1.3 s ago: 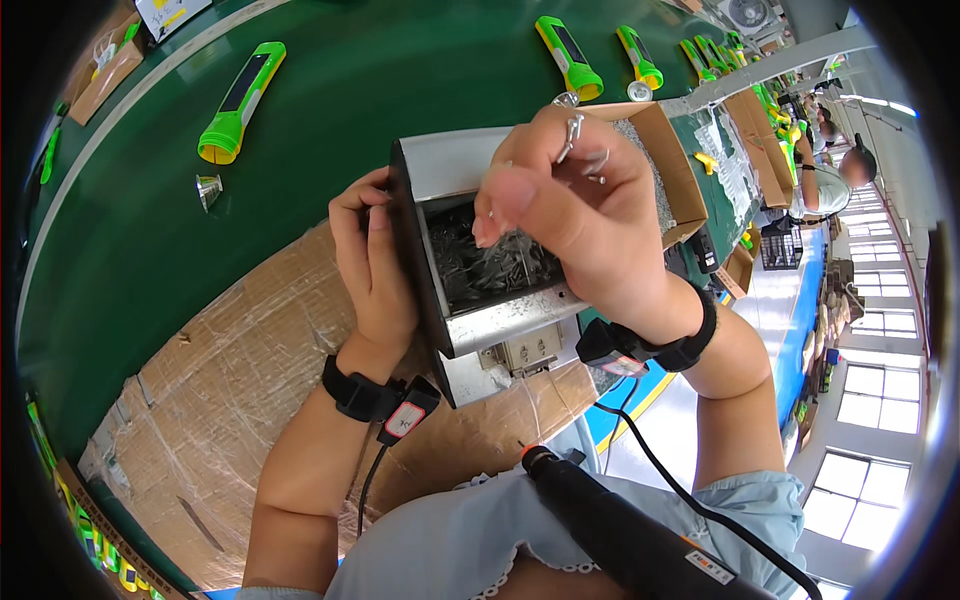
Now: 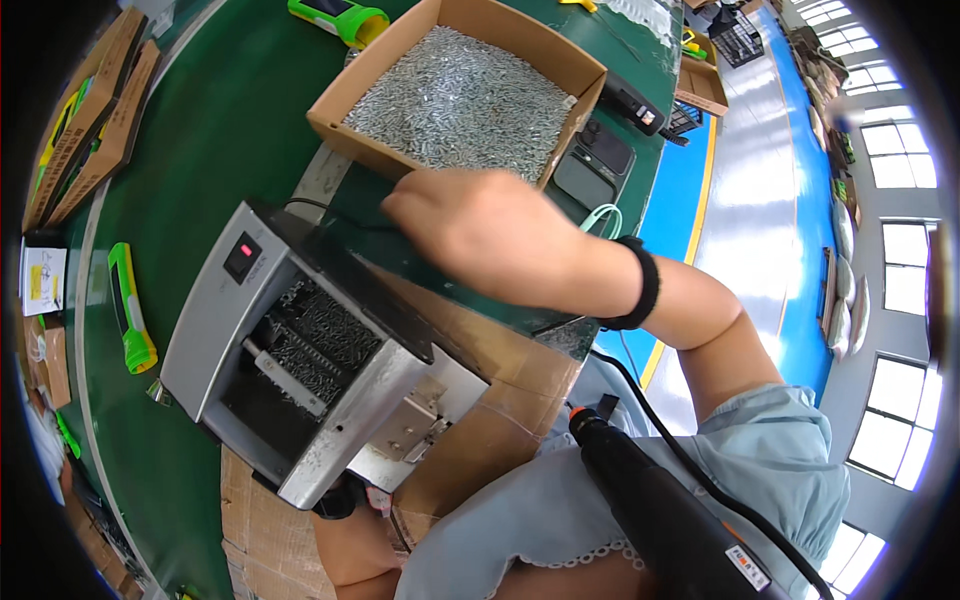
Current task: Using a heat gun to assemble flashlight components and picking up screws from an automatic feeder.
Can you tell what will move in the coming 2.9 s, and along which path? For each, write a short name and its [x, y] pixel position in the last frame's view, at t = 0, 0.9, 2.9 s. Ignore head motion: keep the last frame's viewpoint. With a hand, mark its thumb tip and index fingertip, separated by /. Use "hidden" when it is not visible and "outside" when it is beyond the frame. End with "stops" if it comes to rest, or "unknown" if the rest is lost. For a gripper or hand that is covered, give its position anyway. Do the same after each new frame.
left hand: [240, 412]/[239, 382] [231, 374]/[231, 340] outside/[277, 538]
right hand: [431, 234]/[411, 208] [355, 296]/[335, 292] unknown

